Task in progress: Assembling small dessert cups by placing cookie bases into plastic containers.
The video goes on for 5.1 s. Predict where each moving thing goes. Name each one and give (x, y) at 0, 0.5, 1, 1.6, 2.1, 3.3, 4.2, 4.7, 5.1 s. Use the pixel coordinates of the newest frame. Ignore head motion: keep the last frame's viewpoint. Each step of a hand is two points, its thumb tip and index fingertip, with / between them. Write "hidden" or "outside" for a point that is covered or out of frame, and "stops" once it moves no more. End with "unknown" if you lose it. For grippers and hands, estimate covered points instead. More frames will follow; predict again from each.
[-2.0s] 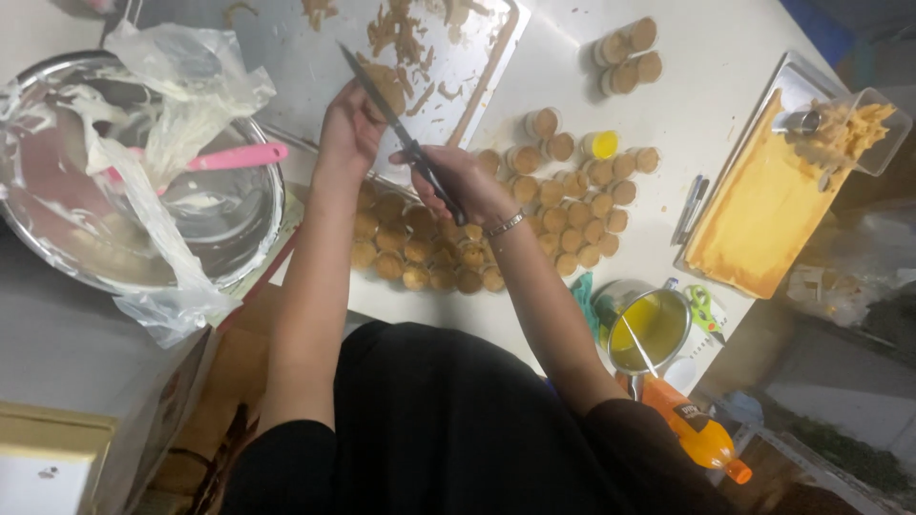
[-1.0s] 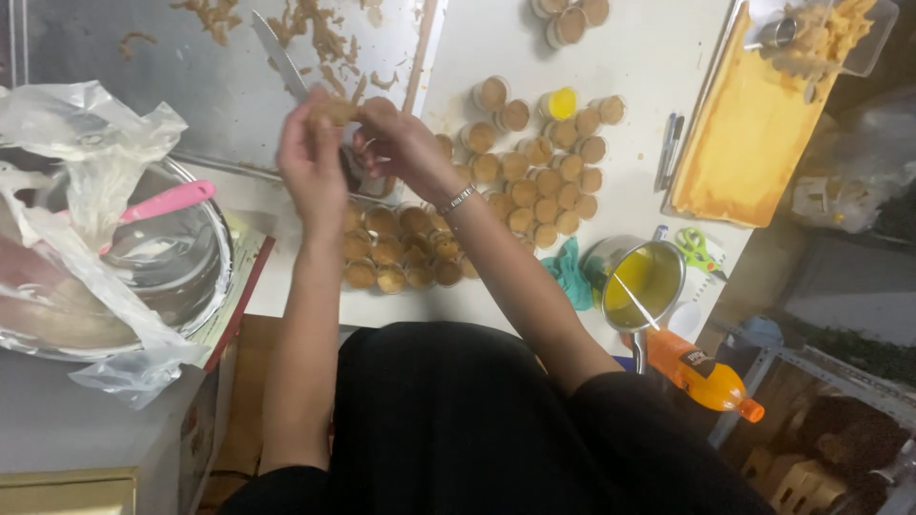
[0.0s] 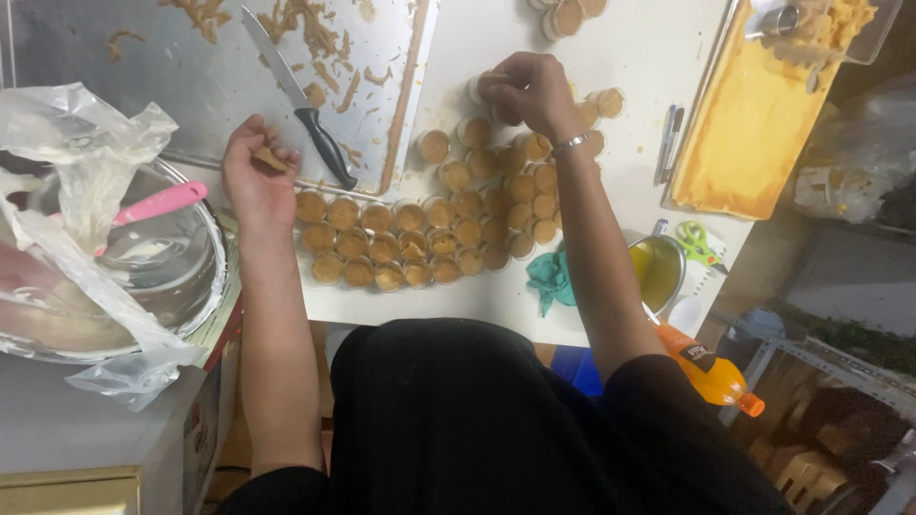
round cookie base: (490, 87) (486, 86) (487, 87) hidden hidden hidden (474, 64) (459, 22) (459, 22)
round cookie base: (269, 157) hidden hidden hidden hidden hidden hidden (423, 82) (466, 87)
small plastic dessert cup: (482, 90) (479, 89) (484, 89) (486, 92) (487, 93) (481, 84) (473, 69) (457, 24) (457, 24)
small plastic dessert cup: (564, 19) (564, 19) (564, 19) (564, 19) (564, 19) (564, 19) (564, 19) (517, 40) (478, 92)
left hand: (255, 138)/(254, 120) (294, 116)/(296, 109) (461, 88)/(451, 80) (480, 86)/(474, 82) (482, 91)/(477, 80) (461, 86)/(468, 72) (469, 84)/(461, 44) (419, 90)/(416, 56) (455, 86)/(460, 67)
right hand: (493, 87)/(498, 78) (486, 90)/(500, 72) (493, 78)/(503, 71) (488, 82)/(496, 76) (490, 79)/(499, 71) (472, 83)/(489, 72) (488, 59)/(501, 27) (513, 45)/(516, 13) (478, 62)/(464, 57)

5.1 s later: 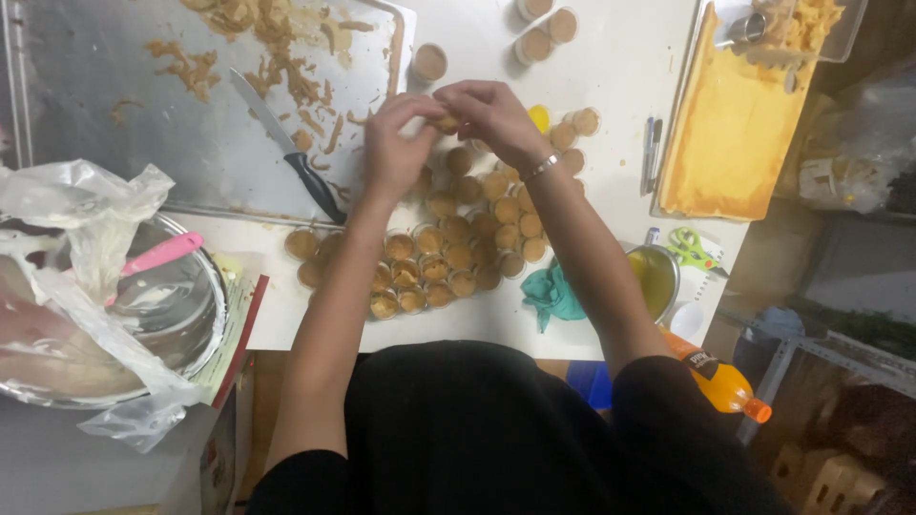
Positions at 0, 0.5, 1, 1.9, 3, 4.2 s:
small plastic dessert cup: (455, 124) (452, 124) (452, 121) (454, 121) (454, 127) (432, 121)
left hand: (434, 121)/(436, 104) (432, 128)/(435, 102) (441, 114)/(435, 107) (443, 111)/(443, 105) (447, 112)/(444, 99) (176, 416)/(212, 344)
right hand: (453, 98)/(442, 95) (454, 115)/(454, 103) (452, 116)/(455, 97) (454, 110)/(459, 107) (469, 147)/(451, 115) (645, 190)/(667, 159)

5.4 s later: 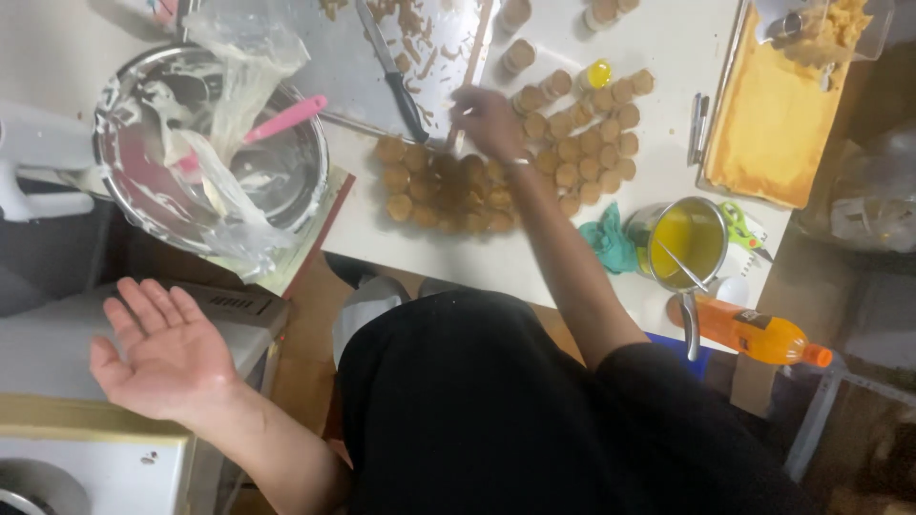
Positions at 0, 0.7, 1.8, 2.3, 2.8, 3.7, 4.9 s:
black-handled knife: (389, 69) (392, 64) (360, 63) stops
small cookie scrap: hidden hidden (429, 40) (435, 48) (467, 99) hidden hidden
left hand: (88, 350)/(103, 298) (54, 133)/(12, 103) (424, 42)/(420, 24) (432, 40)/(429, 38) (428, 93)/(425, 79) (411, 100)/(412, 97) (406, 115)/(404, 112)
right hand: (457, 108)/(463, 91) (412, 88)/(416, 64) (429, 52)/(438, 49) (439, 48)/(434, 45) (469, 104)/(467, 97) (554, 164)/(553, 156) (546, 168)/(532, 163)

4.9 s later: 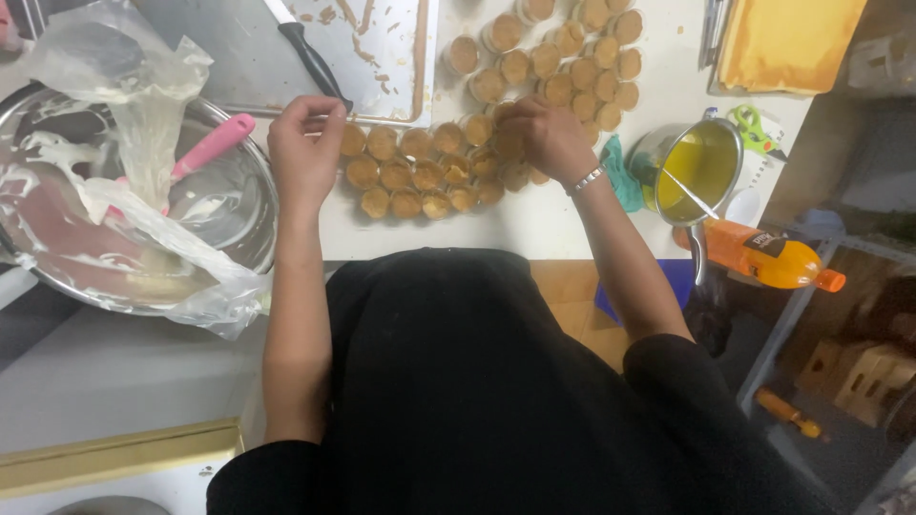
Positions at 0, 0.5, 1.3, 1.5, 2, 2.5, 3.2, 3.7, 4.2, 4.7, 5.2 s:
small plastic dessert cup: (532, 166) (532, 166) (532, 166) (532, 166) (543, 177) (600, 261) (524, 220) (523, 211) stops
small plastic dessert cup: (553, 150) (553, 150) (553, 150) (553, 150) (553, 150) (553, 150) (553, 150) (550, 146) (582, 205) (604, 244) (559, 190)
left hand: (339, 110)/(337, 104) (374, 135)/(379, 118) (325, 277)/(332, 248) (330, 304)/(332, 280) (324, 321)/(326, 301) (327, 324)/(331, 305) (331, 323)/(334, 305) (330, 321)/(332, 305) (327, 315)/(329, 299) (337, 308)/(341, 293) (330, 308)/(331, 291)
right hand: (522, 132)/(504, 129) (467, 167)/(446, 152) (537, 214)/(536, 206) (525, 211)/(539, 194) (546, 212)/(561, 187) (610, 313)/(604, 268) (515, 237)/(530, 212) (537, 172)/(555, 145) (574, 225)/(588, 186) (590, 264)/(610, 228) (555, 207)/(575, 173)

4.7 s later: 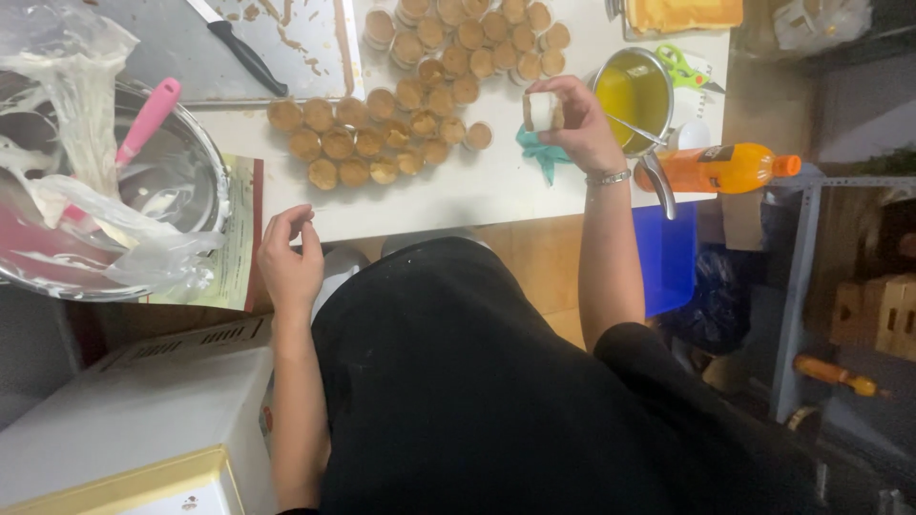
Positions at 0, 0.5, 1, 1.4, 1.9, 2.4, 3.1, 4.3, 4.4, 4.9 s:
small plastic dessert cup: (542, 112) (508, 120) stops
small plastic dessert cup: (323, 175) (323, 175) (323, 175) (323, 175) (323, 175) (314, 177) (329, 194) (304, 204) (293, 197) (314, 196)
small plastic dessert cup: (384, 170) (384, 170) (384, 170) (384, 170) (384, 170) (383, 168) (426, 152) (410, 188) (404, 188) (386, 173)
left hand: (306, 225)/(307, 209) (299, 227)/(298, 210) (301, 228)/(300, 212) (300, 229)/(298, 212) (322, 215)/(302, 195) (331, 189)/(299, 168) (348, 208)/(322, 191) (330, 231)/(289, 177) (321, 216)/(278, 176) (327, 207)/(301, 180)
right hand: (537, 140)/(541, 91) (509, 138)/(519, 101) (501, 119)/(503, 102) (501, 115)/(506, 107) (394, 190)/(394, 148) (388, 186)/(387, 150) (443, 168)/(428, 129) (419, 212)/(409, 166) (406, 210)/(403, 170) (393, 192)/(389, 154)

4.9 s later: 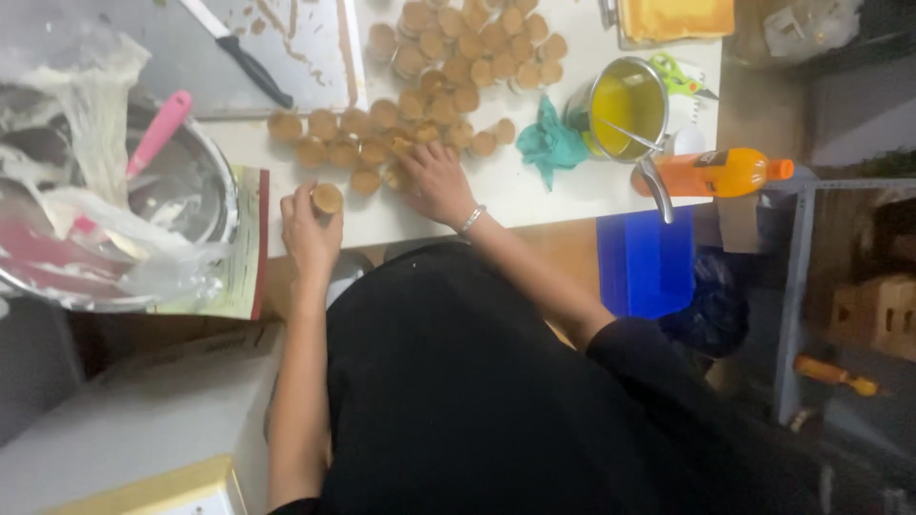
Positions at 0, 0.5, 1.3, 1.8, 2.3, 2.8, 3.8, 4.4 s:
small plastic dessert cup: (326, 199) (368, 170) (413, 172) stops
small plastic dessert cup: (396, 176) (428, 153) (448, 147) (448, 147) hidden hidden hidden hidden
small plastic dessert cup: (365, 182) (398, 170) (421, 167) (421, 167) (451, 155) (457, 138) hidden hidden
small plastic dessert cup: (285, 127) (285, 127) (285, 127) (319, 114) (362, 105) (386, 110) (416, 63) (414, 62)
small plastic dessert cup: (311, 152) (311, 152) (311, 152) (336, 140) (377, 131) (406, 130) (439, 85) (432, 85)
small plastic dessert cup: (322, 124) (322, 124) (322, 124) (349, 111) (392, 102) (416, 103) (446, 53) (443, 51)
left hand: (338, 209)/(314, 183) (376, 188)/(351, 158) (344, 172)/(276, 126) (361, 154)/(302, 107) (400, 146)/(345, 90) (418, 147)/(371, 99) (442, 96)/(394, 58) (442, 77)/(390, 49)
right hand: (404, 194)/(401, 157) (434, 170)/(439, 136) (446, 210)/(438, 196) (425, 230)/(396, 188) (451, 204)/(430, 162) (476, 177)/(469, 153) (481, 159)/(465, 140) (484, 119)/(474, 115)

